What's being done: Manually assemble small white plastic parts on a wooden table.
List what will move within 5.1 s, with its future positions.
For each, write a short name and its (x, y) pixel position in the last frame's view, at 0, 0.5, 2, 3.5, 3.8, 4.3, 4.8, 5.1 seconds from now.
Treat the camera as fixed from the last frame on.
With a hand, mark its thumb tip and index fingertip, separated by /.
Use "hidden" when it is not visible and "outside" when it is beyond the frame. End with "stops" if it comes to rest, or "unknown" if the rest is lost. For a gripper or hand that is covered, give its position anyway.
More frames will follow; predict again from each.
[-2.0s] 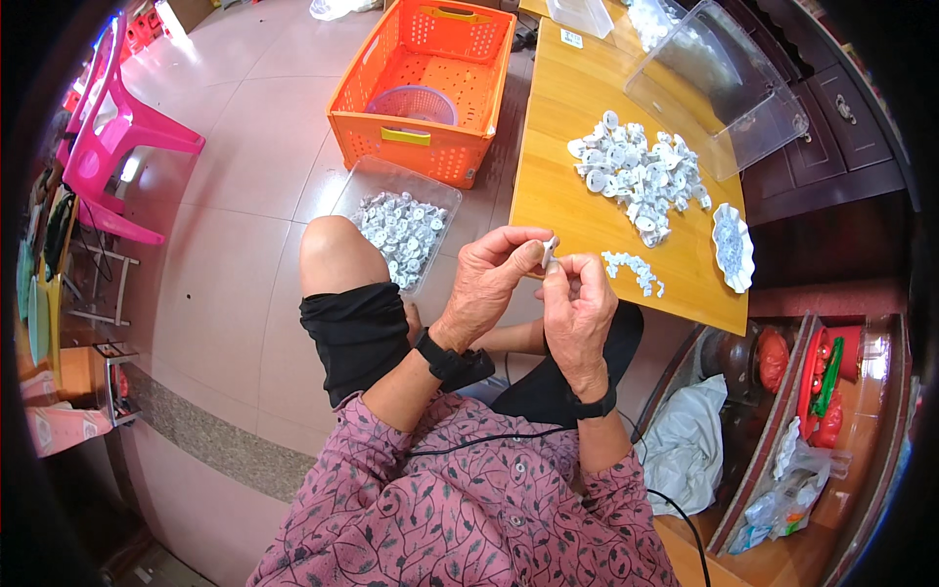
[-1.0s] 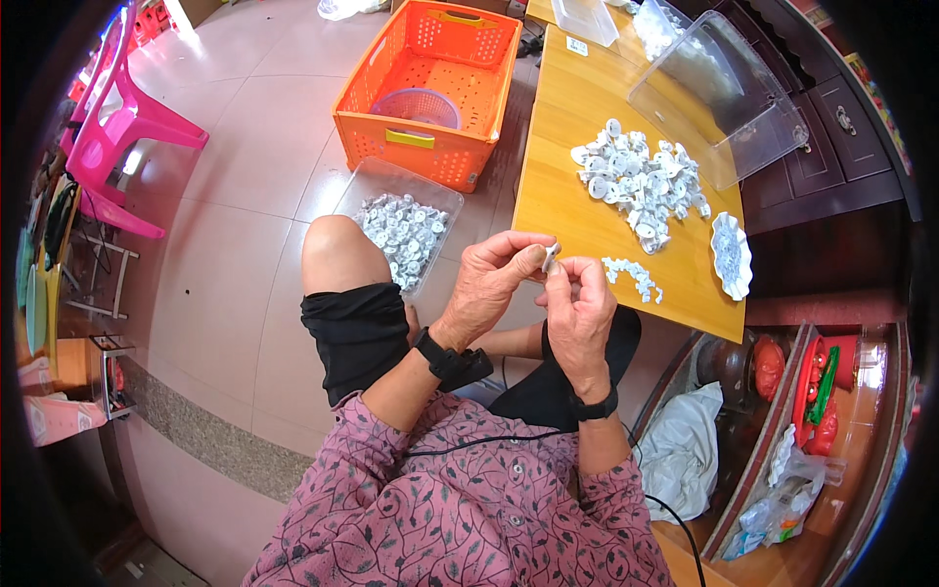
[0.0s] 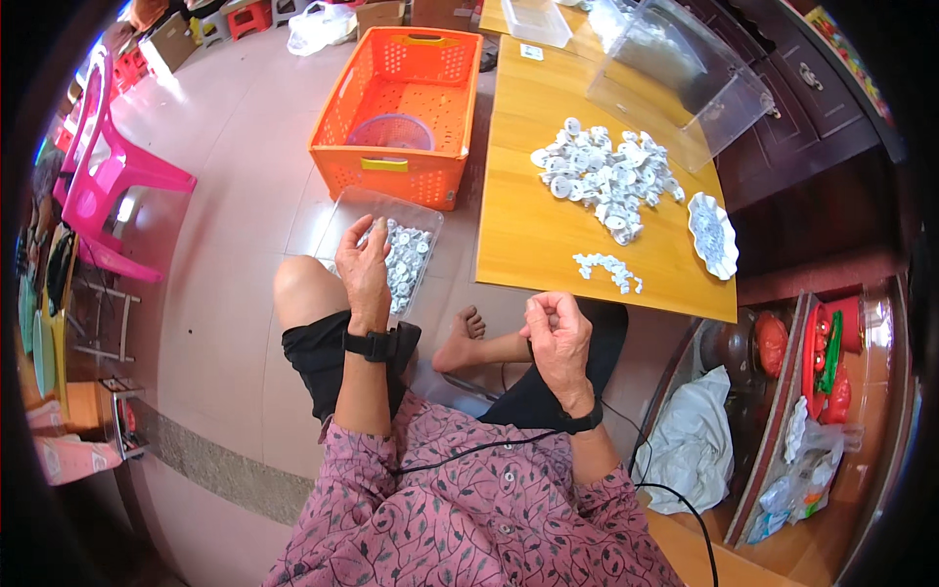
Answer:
round white plastic part: hidden hidden hidden hidden hidden hidden (587, 251) (590, 271)
left hand: (379, 220)/(372, 217) (456, 248)/(459, 240) (517, 289)/(517, 277) (600, 220)/(604, 202) (590, 223)/(594, 220) (577, 227)/(581, 219) (592, 250)/(590, 244) (589, 281)/(598, 254)
right hand: (532, 302)/(536, 306) (585, 298)/(589, 285) (567, 299)/(569, 295) (589, 313)/(591, 305) (589, 315)/(592, 302) (584, 316)/(584, 302) (587, 313)/(587, 302) (598, 308)/(597, 298)

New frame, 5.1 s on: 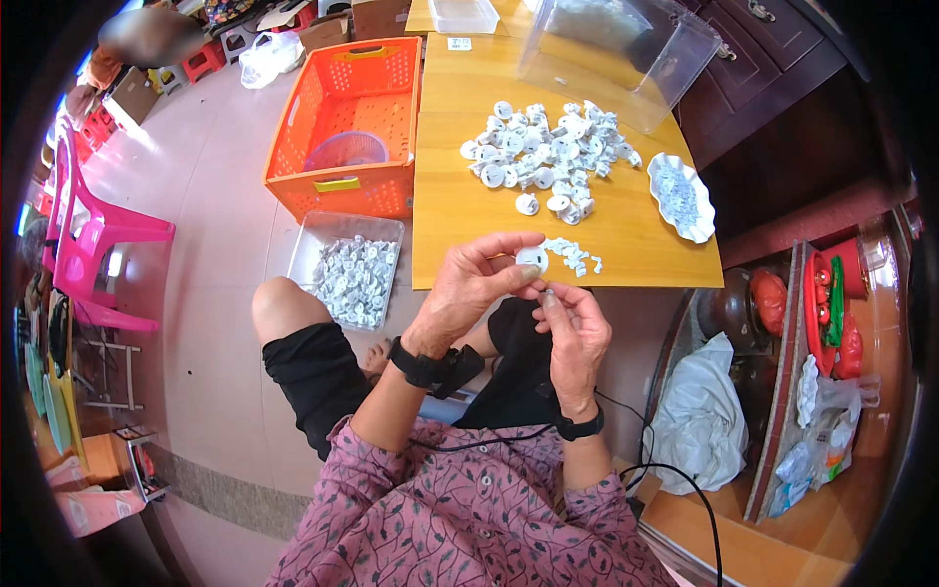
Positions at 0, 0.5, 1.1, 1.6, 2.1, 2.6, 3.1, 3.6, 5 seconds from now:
round white plastic part: (531, 260) (534, 283) (529, 285) (530, 284) (524, 284) (526, 291) (522, 291) (520, 299) (516, 299)
left hand: (529, 270)/(538, 240) (527, 287)/(538, 260) (528, 300)/(535, 264) (519, 297)/(530, 266) (523, 304)/(522, 265) (529, 315)/(525, 274) (526, 319)/(520, 274) (525, 325)/(521, 282) (521, 322)/(519, 287)
right hand: (550, 297)/(548, 286) (568, 292)/(568, 281) (544, 296)/(545, 288) (547, 297)/(548, 288) (549, 298)/(550, 286) (541, 296)/(540, 290) (537, 300)/(544, 296) (537, 305)/(544, 304) (530, 301)/(533, 304)

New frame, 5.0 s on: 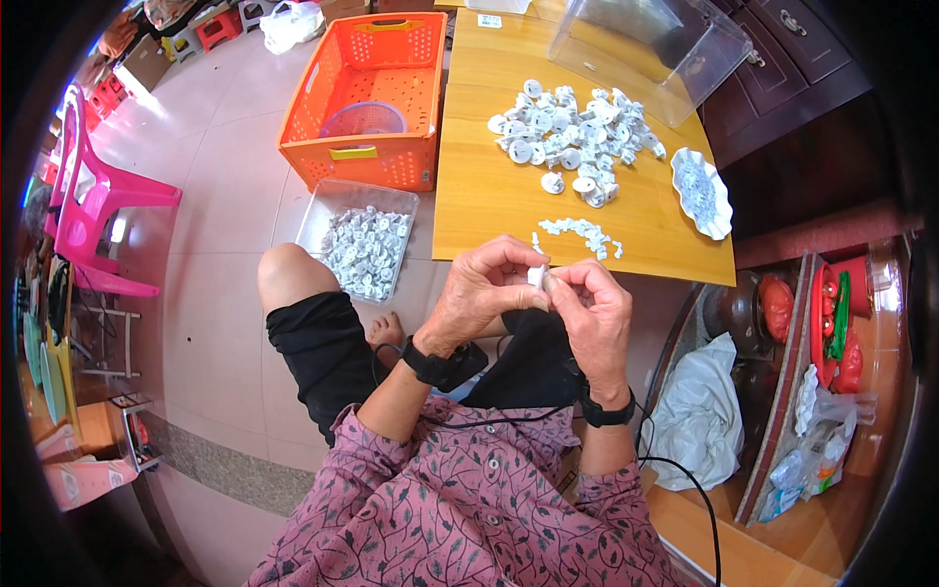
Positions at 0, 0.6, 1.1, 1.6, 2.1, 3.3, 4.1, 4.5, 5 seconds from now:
round white plastic part: (538, 276) (535, 273) (427, 221) (310, 177) hidden hidden hidden hidden hidden
tiny white plastic pin: hidden hidden hidden hidden hidden (537, 248) (537, 248) (539, 258) (497, 296)
left hand: (542, 300)/(542, 264) (540, 298)/(544, 259) (437, 248)/(428, 200) (311, 186)/(314, 166) (274, 182)/(278, 180) (454, 376)/(450, 356) (424, 425)/(423, 421) (482, 402)/(484, 381) (475, 320)/(489, 311)
right hand: (553, 279)/(555, 282) (552, 276)/(549, 276) (532, 286)/(533, 287) (535, 298)/(536, 299) (525, 312)/(527, 315) (561, 269)/(567, 268) (540, 263)/(543, 249) (545, 263)/(549, 264) (511, 296)/(517, 298)

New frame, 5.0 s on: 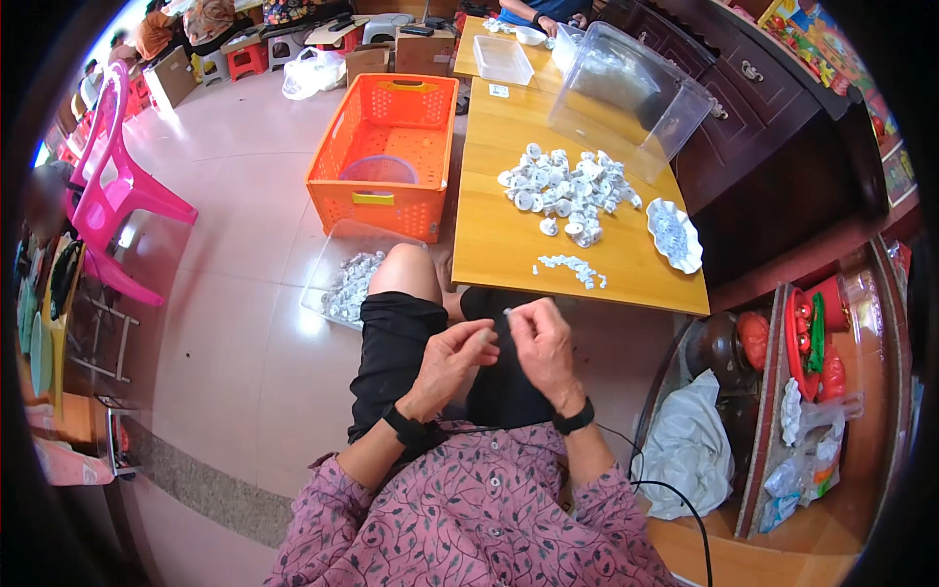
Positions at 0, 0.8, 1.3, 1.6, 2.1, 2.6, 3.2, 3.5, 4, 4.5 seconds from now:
round white plastic part: (549, 226) (549, 226) (549, 226) (549, 226) (501, 259) stops
tiny white plastic pin: (508, 311) (497, 314) hidden hidden hidden (534, 259) hidden hidden hidden hidden
left hand: (486, 336)/(497, 331) (495, 326)/(500, 330) (502, 313)/(509, 315) (506, 303)/(509, 303) (498, 274)/(491, 247) (504, 278)/(498, 257) (481, 259)/(497, 253) (482, 262)/(497, 253) (487, 267)/(499, 254) (495, 276)/(500, 258)
right hand: (518, 315)/(522, 318) (512, 329)/(508, 317) (555, 270)/(555, 266) (557, 237)/(557, 231) (517, 256)/(516, 252) (534, 268)/(534, 262) (513, 267)/(513, 262) (512, 269)/(513, 265) stops

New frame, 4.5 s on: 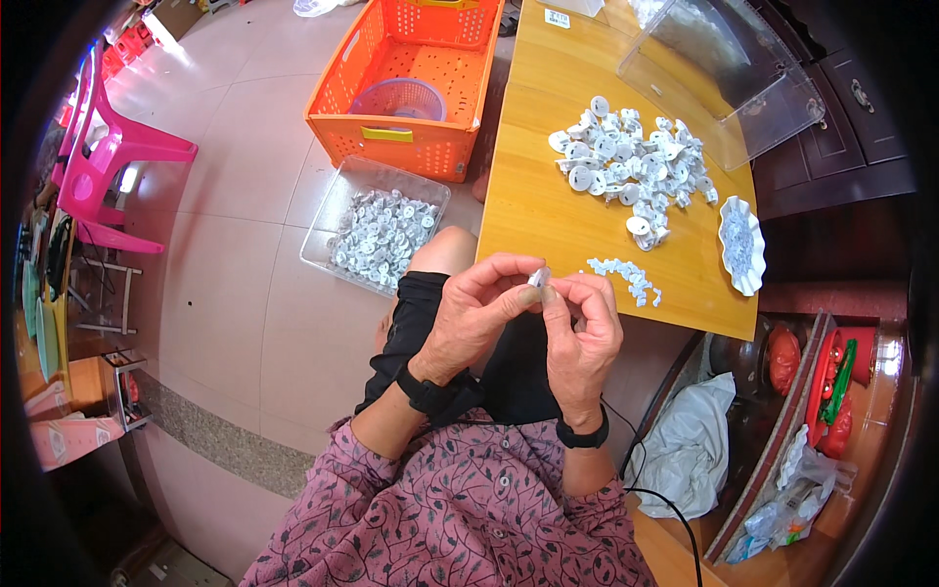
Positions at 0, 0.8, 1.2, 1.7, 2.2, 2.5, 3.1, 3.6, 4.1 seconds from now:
round white plastic part: (637, 225) (637, 225) (637, 225) (637, 225) (637, 225) (637, 225) (617, 239) (533, 304) (537, 305)
left hand: (527, 292)/(537, 262) (519, 290)/(529, 263) (511, 282)/(526, 260) (510, 285)/(521, 264) (387, 220)/(395, 208) (365, 215)/(368, 208) (500, 280)/(507, 265) (523, 310)/(536, 282) (523, 309)/(539, 279)
right hand: (548, 291)/(553, 287) (542, 293)/(550, 288) (544, 291)/(544, 288) (533, 289)/(536, 289) (545, 305)/(546, 305) (609, 287)/(611, 282) (613, 253)/(622, 243) (549, 324)/(559, 302) (582, 309)/(585, 280)

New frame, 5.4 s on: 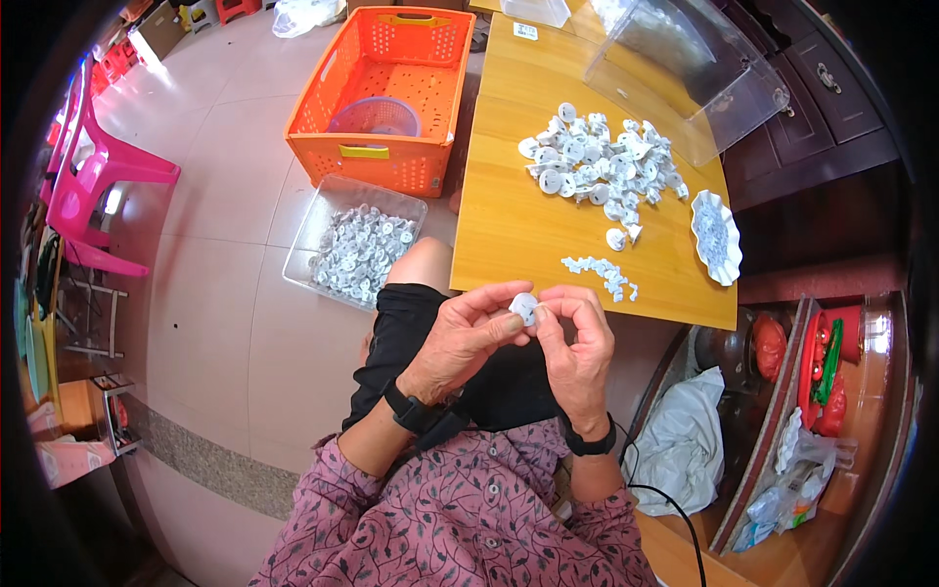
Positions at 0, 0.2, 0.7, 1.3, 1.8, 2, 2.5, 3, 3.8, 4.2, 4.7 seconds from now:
round white plastic part: (616, 238) (616, 238) (616, 238) (616, 238) (616, 238) (616, 238) (616, 238) (616, 238) (616, 238) (605, 240) (514, 323)
left hand: (514, 319)/(527, 285) (514, 320)/(526, 285) (520, 331)/(529, 294) (516, 325)/(524, 295) (510, 315)/(522, 286) (511, 317)/(521, 287) (506, 313)/(519, 284) (501, 317)/(515, 290) (327, 233)/(323, 225) (450, 274)/(455, 268) (523, 334)/(528, 298)
right hand: (542, 313)/(548, 310) (538, 313)/(546, 311) (538, 318)/(545, 315) (533, 316)/(541, 314) (533, 310)/(536, 307) (534, 310)/(539, 307) (536, 302)/(537, 303) (524, 305)/(526, 306) (630, 234)/(629, 220) (621, 242)/(622, 228) (530, 328)/(540, 290)

